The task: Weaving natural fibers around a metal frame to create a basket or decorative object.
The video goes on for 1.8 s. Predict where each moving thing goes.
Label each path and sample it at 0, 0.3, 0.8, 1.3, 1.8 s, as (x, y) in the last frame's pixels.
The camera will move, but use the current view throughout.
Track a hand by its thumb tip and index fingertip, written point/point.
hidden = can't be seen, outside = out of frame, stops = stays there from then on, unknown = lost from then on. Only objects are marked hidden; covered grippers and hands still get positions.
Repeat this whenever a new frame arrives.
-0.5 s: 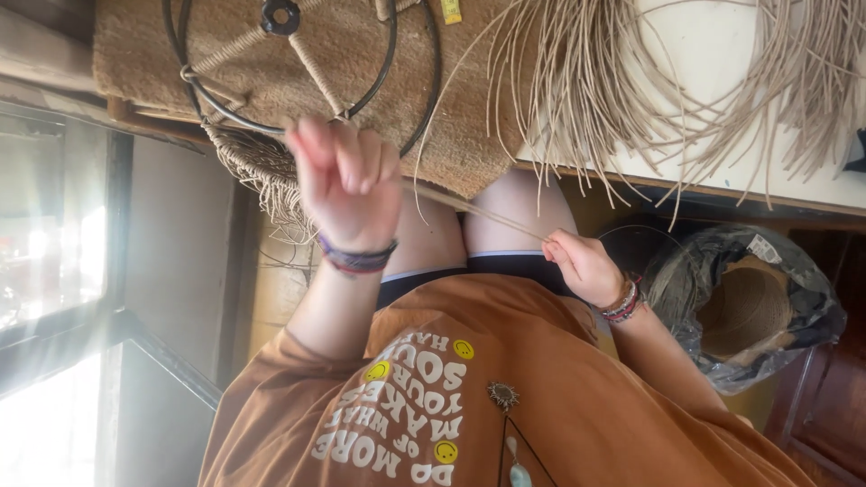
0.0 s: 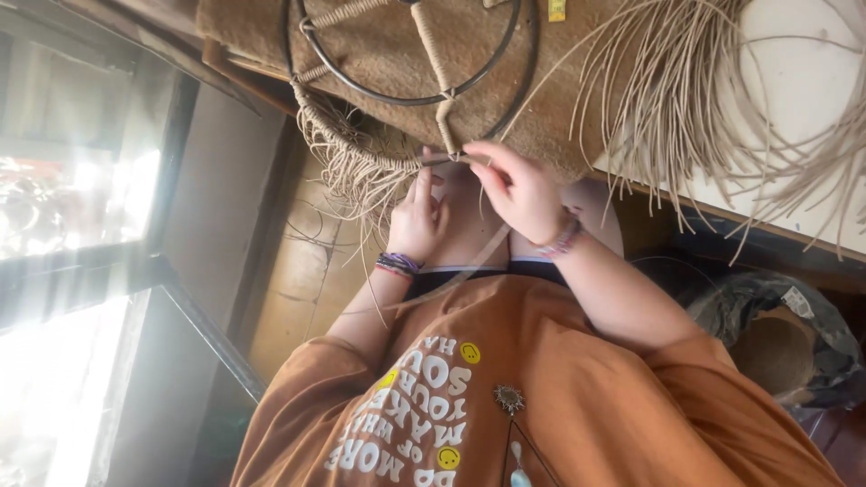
single beige fiber strand: (484, 257) (455, 232) (459, 187) (452, 189) (437, 178)
left hand: (449, 200)/(435, 162) (447, 200)/(434, 176) (473, 243)/(470, 245) (408, 135)/(414, 115) (443, 204)/(439, 189)
right hand: (476, 168)/(465, 152) (436, 158)/(437, 154) (470, 211)/(451, 200) (462, 194)/(459, 188) (458, 190)/(447, 187)

